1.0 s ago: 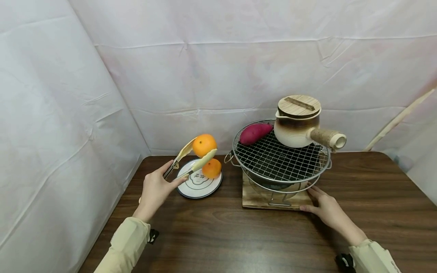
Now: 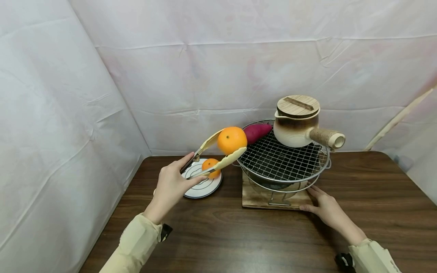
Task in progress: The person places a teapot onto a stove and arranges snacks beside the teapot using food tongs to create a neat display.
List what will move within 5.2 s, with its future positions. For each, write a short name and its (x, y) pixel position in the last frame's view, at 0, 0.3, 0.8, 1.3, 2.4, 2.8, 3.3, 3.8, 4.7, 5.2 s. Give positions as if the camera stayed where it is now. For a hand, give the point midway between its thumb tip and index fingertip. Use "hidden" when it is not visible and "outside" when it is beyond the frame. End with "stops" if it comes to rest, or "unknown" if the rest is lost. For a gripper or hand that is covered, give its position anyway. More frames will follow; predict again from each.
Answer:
cream-tipped metal tongs: (203, 164) (214, 160) (229, 160) (235, 161) (234, 160) (221, 157) (201, 158) (190, 162) (186, 172) (190, 175)
orange: (232, 140) (244, 141) (260, 144) (266, 147) (270, 147) stops
left hand: (199, 166) (209, 164) (223, 164) (230, 164) (227, 162) (215, 162) (196, 161) (186, 164) (182, 174) (185, 177)

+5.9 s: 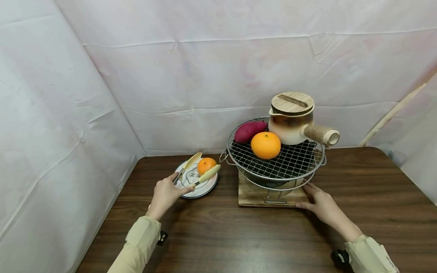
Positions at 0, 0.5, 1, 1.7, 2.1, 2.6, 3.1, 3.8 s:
cream-tipped metal tongs: (189, 177) (190, 180) (190, 181) (189, 181) (188, 179) (184, 172) (187, 167) (198, 165)
orange: (207, 168) (207, 168) (207, 167) (206, 167) (205, 164) (203, 152) (207, 142) (222, 140)
left hand: (183, 181) (184, 184) (184, 185) (184, 185) (182, 183) (181, 174) (182, 168) (193, 168)

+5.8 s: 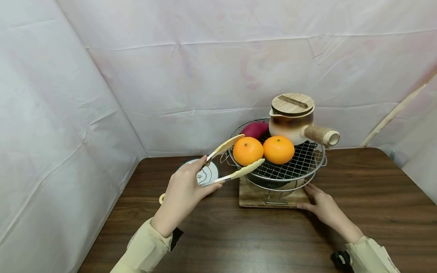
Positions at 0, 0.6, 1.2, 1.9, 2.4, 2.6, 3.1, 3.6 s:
cream-tipped metal tongs: (218, 168) (215, 167) (214, 166) (198, 164) (174, 164) (170, 167) (163, 172) hidden
left hand: (213, 171) (210, 169) (209, 169) (191, 167) (171, 167) (166, 168) (158, 173) unknown

